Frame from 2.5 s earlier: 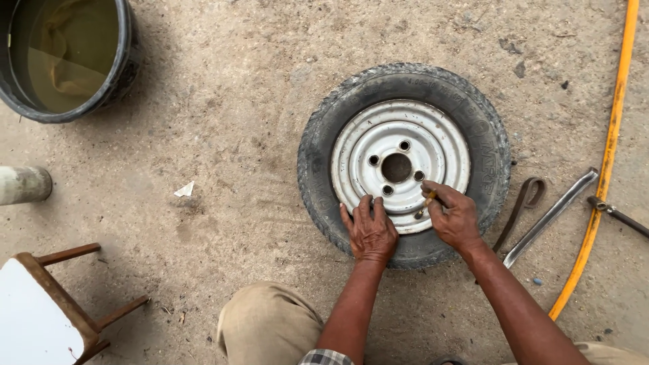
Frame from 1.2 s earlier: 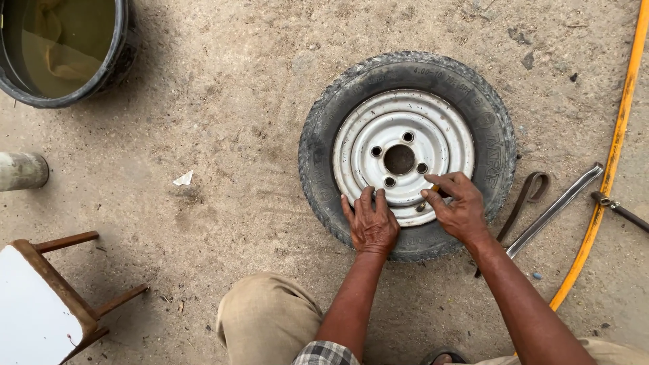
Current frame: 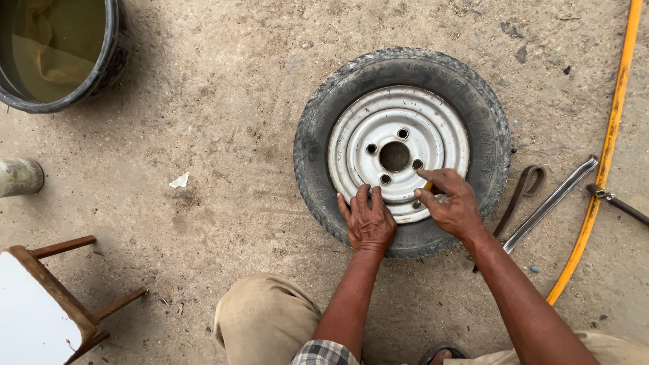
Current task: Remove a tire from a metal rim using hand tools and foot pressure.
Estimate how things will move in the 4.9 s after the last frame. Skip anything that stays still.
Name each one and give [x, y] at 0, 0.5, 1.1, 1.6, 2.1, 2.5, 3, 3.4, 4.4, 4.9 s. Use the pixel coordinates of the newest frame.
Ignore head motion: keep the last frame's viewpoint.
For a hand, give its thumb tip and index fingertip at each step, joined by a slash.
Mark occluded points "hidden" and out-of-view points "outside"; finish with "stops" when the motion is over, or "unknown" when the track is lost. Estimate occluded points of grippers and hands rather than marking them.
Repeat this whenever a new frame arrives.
small tire on silver metal rim: [401, 153] [399, 152] [401, 149] [404, 147] [402, 153] [402, 153] [406, 150] [395, 155] [373, 166] [370, 177]
orange-handled valve tool: [427, 187] [429, 185] hidden hidden hidden [518, 134] stops
left hand: [380, 205]/[376, 188] [379, 204]/[375, 186] [380, 201]/[376, 184] [383, 201]/[379, 183] [385, 206]/[380, 188] [385, 205]/[381, 184] [414, 181]/[405, 160] [409, 179]/[394, 167] [305, 185]/[273, 181] [308, 198]/[273, 195]
right hand: [419, 193]/[417, 175] [433, 185]/[427, 166] [422, 200]/[422, 201] [443, 181]/[440, 181] [527, 130]/[535, 135] [481, 182]/[516, 182] [453, 229]/[466, 231] [440, 229]/[461, 225] [415, 227]/[470, 199] [406, 245]/[459, 208]

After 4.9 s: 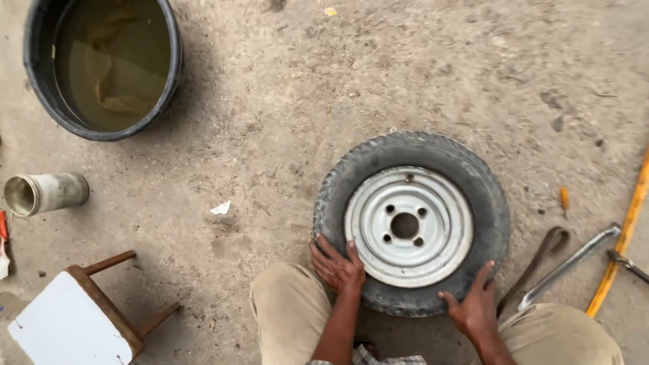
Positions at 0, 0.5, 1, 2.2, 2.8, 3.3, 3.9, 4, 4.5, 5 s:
small tire on silver metal rim: [410, 224] [406, 220] [403, 232] [392, 183] [395, 177] [387, 180] [387, 198] [392, 209] [409, 197] [406, 185]
left hand: [350, 240]/[318, 234] [349, 237]/[317, 231] [352, 161]/[334, 152] [378, 154]/[359, 128] [378, 158]/[363, 128] [376, 164]/[362, 134] [373, 170]/[360, 137] [377, 171]/[361, 139] [432, 232]/[411, 198] [440, 269]/[419, 211]
right hand: [441, 292]/[496, 262] [438, 284]/[492, 254] [478, 194]/[512, 182] [426, 173]/[451, 149] [411, 155]/[438, 128] [392, 167]/[407, 138] [393, 172]/[408, 136] [400, 168]/[416, 133] [460, 197]/[496, 180] [475, 208]/[508, 203]

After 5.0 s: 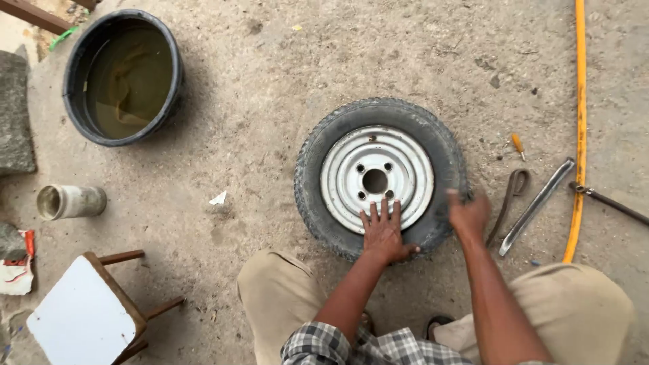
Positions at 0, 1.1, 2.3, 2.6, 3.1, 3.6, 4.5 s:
small tire on silver metal rim: [379, 178] [319, 118] [361, 193] [365, 194] [363, 187] [361, 200] [346, 160]
left hand: [418, 253]/[394, 201] [288, 125]/[301, 109] [370, 267]/[340, 226] [373, 265]/[338, 223] [369, 248]/[337, 206] [306, 157]/[283, 153] [330, 144]/[309, 134]
right hand: [445, 194]/[477, 187] [438, 144]/[438, 139] [395, 249]/[426, 198] [398, 253]/[429, 202] [395, 242]/[425, 195] [393, 158]/[415, 141] [366, 148]/[390, 129]

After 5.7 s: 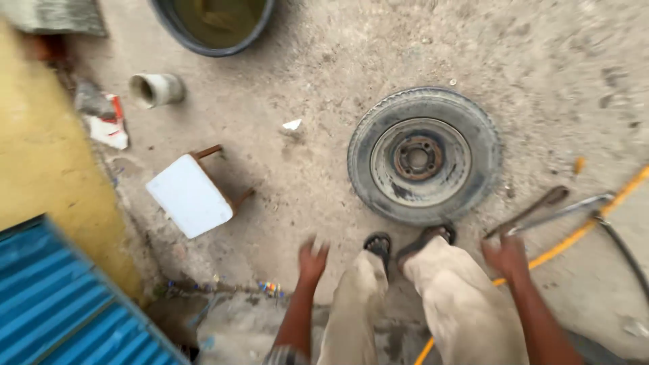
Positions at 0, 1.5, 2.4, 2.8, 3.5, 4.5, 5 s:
left hand: [328, 244]/[314, 235] outside outside outside outside outside outside
right hand: [481, 242]/[497, 227] outside outside outside outside outside outside

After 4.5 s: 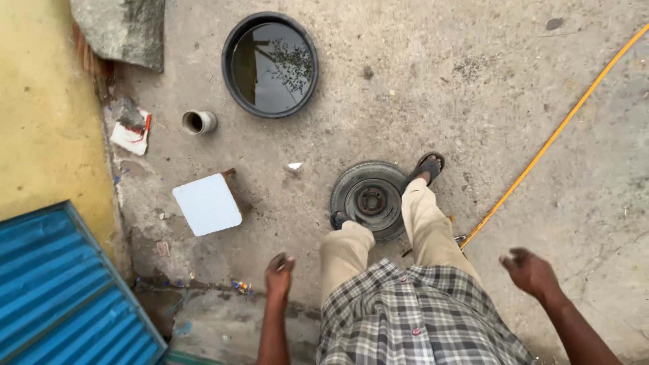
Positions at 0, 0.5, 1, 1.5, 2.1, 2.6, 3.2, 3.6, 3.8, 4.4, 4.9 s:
left hand: [292, 258]/[284, 253] [287, 246]/[281, 243] [303, 248]/[295, 244] [284, 261]/[279, 259] [303, 273]/[295, 269] [285, 265]/[281, 263] [290, 272]/[284, 271] [286, 259]/[280, 257] [289, 268]/[284, 267] [297, 260]/[288, 258] [287, 278]/[282, 276]
right hand: [501, 258]/[513, 251] [492, 261]/[503, 255] [492, 263]/[503, 256] [482, 242]/[492, 234] [484, 213]/[493, 202] [470, 226]/[478, 214] [469, 214]/[478, 203] [471, 238]/[480, 227] [469, 234]/[478, 225] [463, 218]/[471, 204] [447, 224]/[457, 213]

